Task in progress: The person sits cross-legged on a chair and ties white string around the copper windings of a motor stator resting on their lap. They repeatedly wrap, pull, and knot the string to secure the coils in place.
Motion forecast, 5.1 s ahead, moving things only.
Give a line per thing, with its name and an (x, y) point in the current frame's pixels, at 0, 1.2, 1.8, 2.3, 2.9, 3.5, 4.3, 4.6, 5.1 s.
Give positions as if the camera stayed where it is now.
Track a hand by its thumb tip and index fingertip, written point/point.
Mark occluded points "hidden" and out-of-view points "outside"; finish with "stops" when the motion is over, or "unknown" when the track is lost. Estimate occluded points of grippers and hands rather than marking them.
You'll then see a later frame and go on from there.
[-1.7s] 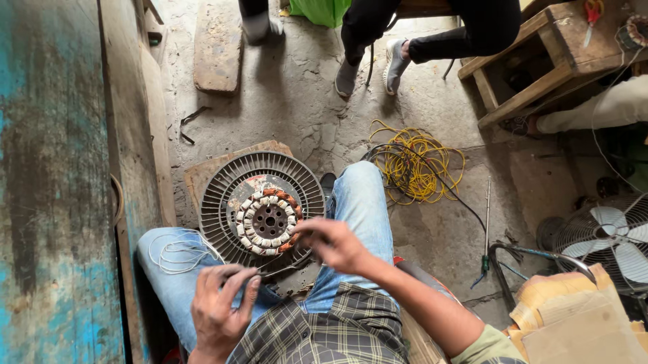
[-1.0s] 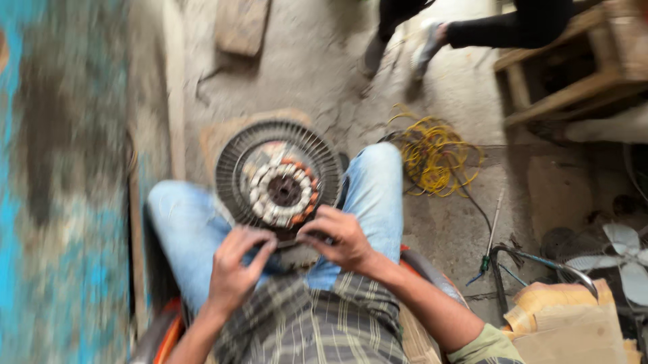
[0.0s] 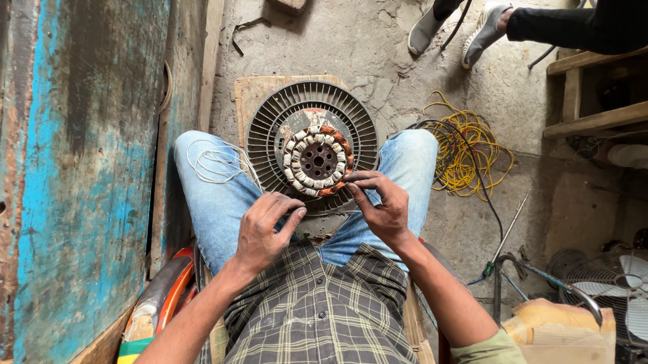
white string: (221, 165) (217, 163) (216, 163) (214, 165) (216, 164) (288, 225) (312, 211) (352, 201) (305, 215)
left hand: (304, 213)/(300, 208) (304, 216)/(301, 211) (304, 216)/(301, 210) (317, 206)/(317, 194) (315, 210)/(312, 201) (321, 261)/(325, 262) (300, 228)/(307, 233) (289, 226)/(294, 227) (292, 233)/(297, 233)
right hand: (350, 188)/(355, 185) (350, 193)/(358, 190) (347, 184)/(347, 178) (336, 179)/(337, 172) (324, 222)/(324, 203) (351, 252)/(334, 238) (342, 216)/(350, 206) (539, 218)/(539, 200) (338, 216)/(344, 207)

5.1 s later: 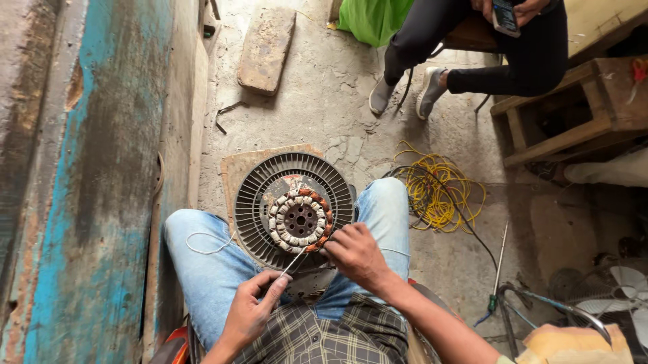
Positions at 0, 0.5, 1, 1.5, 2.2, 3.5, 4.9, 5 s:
white string: (294, 261) (332, 246) (295, 248) (300, 250) (300, 255) (280, 255) (307, 256) (287, 239)
left hand: (283, 281)/(289, 280) (282, 274)/(288, 275) (264, 277)/(275, 277) (275, 276)/(287, 271) (284, 281)/(303, 268) (203, 302)/(226, 293) (304, 267)/(300, 246) (314, 279)/(311, 260)
right hand: (325, 257)/(329, 247) (466, 208)/(474, 203) (365, 248)/(373, 244) (384, 238)/(388, 221) (306, 278)/(303, 266) (314, 282)/(316, 278) (331, 261)/(324, 257) (330, 260)/(324, 254)

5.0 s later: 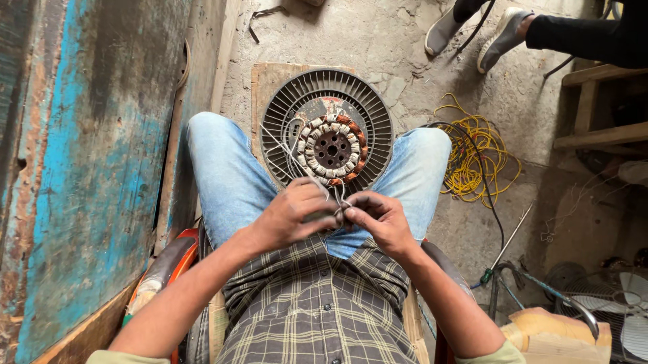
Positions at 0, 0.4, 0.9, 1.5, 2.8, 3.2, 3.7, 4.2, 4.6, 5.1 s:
white string: (314, 179) (299, 189) (320, 205) (218, 207) (327, 197) (310, 200) (310, 222) (293, 253) (255, 207) (287, 255)
left hand: (334, 226)/(336, 207) (178, 122)/(167, 110) (301, 203)/(302, 204) (68, 168)/(85, 179) (319, 216)/(311, 214) (284, 219)/(286, 218) (288, 257)/(288, 250) (223, 355)/(229, 349) (324, 252)/(317, 240) (329, 184)/(327, 175)
right hand: (352, 212)/(347, 205) (353, 213)/(348, 207) (350, 213)/(345, 207) (330, 238)/(328, 230) (370, 189)/(366, 184) (350, 190)/(346, 185) (329, 185)/(327, 176) (333, 197)/(331, 199) (346, 193)/(341, 192) (337, 216)/(334, 216)

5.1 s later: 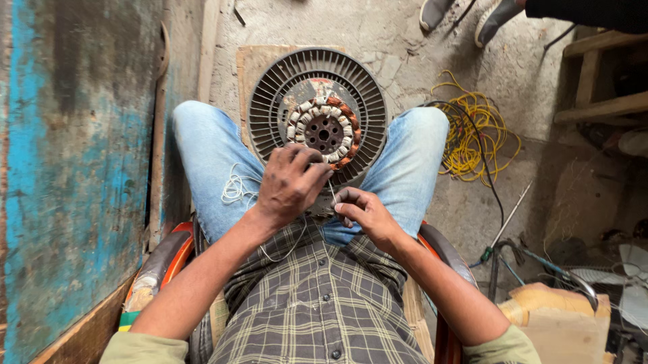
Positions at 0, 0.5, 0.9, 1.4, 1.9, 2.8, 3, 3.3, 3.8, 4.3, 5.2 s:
white string: (289, 248) (302, 236) (303, 235) (302, 238) (298, 240) (287, 250) (271, 240) (233, 187) (253, 198) (335, 202) (267, 201)
left hand: (329, 176)/(326, 166) (325, 178)/(325, 164) (324, 179)/(327, 170) (320, 182)/(329, 174) (322, 181)/(328, 175) (328, 174)/(331, 153) (325, 171)/(322, 160) (324, 173)/(321, 156) (331, 244)/(337, 233) (280, 191)/(269, 183) (308, 254)/(314, 239)
right hand: (338, 208)/(335, 208) (329, 218)/(327, 219) (323, 222)/(316, 215) (323, 226)/(319, 220) (331, 226)/(329, 221) (302, 199)/(309, 201) (303, 147)/(308, 159) (307, 111)/(310, 130) (375, 251)/(367, 250) (413, 214)/(408, 207) (333, 250)/(335, 243)

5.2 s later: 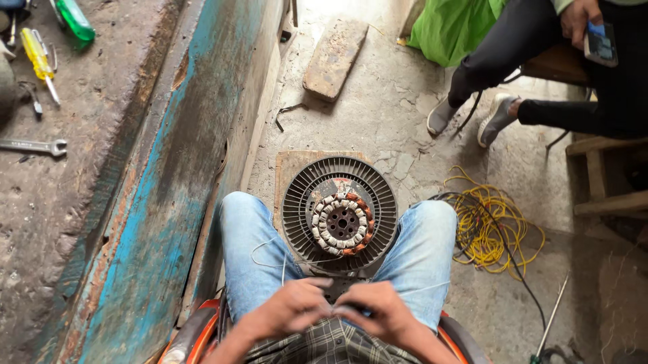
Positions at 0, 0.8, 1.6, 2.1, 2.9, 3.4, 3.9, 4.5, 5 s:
white string: (283, 265) (292, 241) (260, 232) (259, 231) (261, 235) (257, 229) (260, 222) (251, 223) (244, 221)
left hand: (320, 316)/(326, 301) (239, 230)/(232, 218) (335, 292)/(340, 288) (342, 302)/(344, 285) (352, 320)/(352, 310) (350, 286)/(353, 273) (336, 265)/(341, 264) (320, 247)/(324, 245) (328, 253)/(327, 248)
right hand: (343, 311)/(344, 304) (387, 262)/(387, 255) (354, 290)/(354, 283) (346, 299)/(345, 291) (425, 233)/(421, 225) (360, 290)/(357, 277) (367, 264)/(370, 257) (364, 239)/(367, 237) (362, 237)/(366, 235)

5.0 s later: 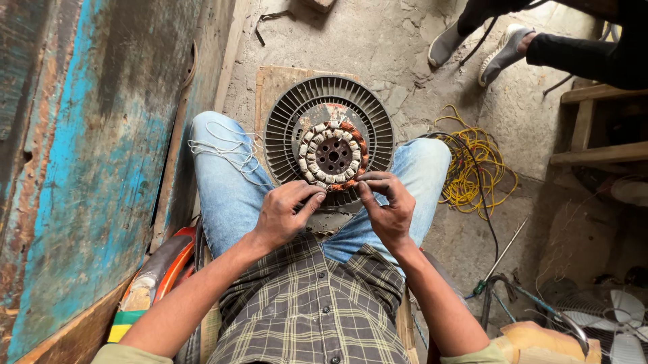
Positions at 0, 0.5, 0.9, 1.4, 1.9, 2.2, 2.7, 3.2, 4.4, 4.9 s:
white string: (231, 152) (229, 154) (232, 154) (313, 213) (349, 192) (330, 197) (324, 195) (375, 203) (331, 197) (340, 197)
left hand: (323, 197)/(322, 191) (328, 206)/(335, 196) (335, 213)/(338, 206) (332, 247)/(341, 251) (308, 210)/(317, 218) (321, 216)/(328, 221) (317, 215)/(323, 220) (315, 212)/(320, 219) (316, 211)/(328, 213) (318, 168)/(325, 156)
right hand: (362, 183)/(366, 182) (340, 173)/(345, 166) (331, 229)/(330, 212) (362, 247)/(351, 234) outside (366, 211)/(377, 200) (351, 207)/(361, 195) unknown

